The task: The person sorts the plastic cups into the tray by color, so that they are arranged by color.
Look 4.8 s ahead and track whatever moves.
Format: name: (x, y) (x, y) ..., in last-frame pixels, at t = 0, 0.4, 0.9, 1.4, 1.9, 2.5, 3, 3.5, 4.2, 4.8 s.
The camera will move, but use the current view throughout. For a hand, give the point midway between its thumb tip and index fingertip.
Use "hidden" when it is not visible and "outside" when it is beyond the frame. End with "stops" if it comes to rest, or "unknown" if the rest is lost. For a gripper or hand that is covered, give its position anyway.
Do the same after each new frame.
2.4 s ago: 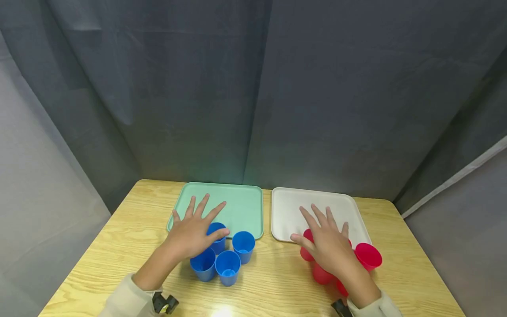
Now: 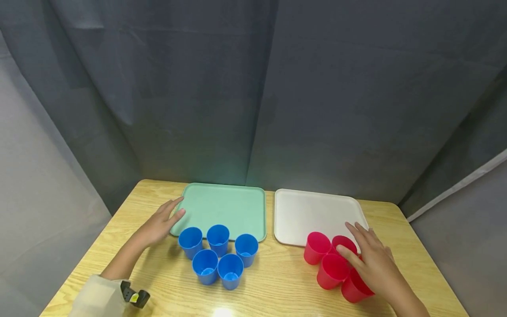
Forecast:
red plastic cup: (371, 258) (371, 258) (371, 258) (371, 258) (371, 258) (369, 261) (369, 261) (370, 260) (368, 246) (356, 230)
left hand: (193, 201) (189, 201) (188, 204) (190, 214) stops
right hand: (346, 234) (353, 234) (362, 236) (371, 238) (374, 244) (375, 252) (378, 257) (378, 256) (378, 242) (367, 224)

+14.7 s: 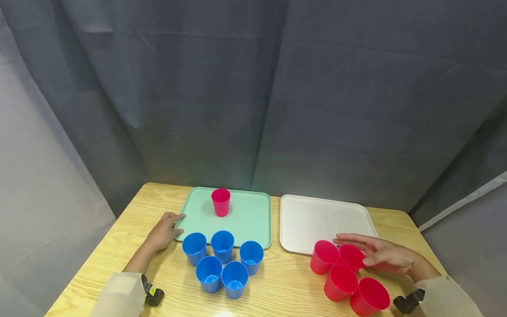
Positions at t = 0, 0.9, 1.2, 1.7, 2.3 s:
red plastic cup: (349, 258) (349, 258) (350, 257) (351, 247) (339, 229)
right hand: (354, 246) (357, 252) (357, 251) (358, 240) (348, 221)

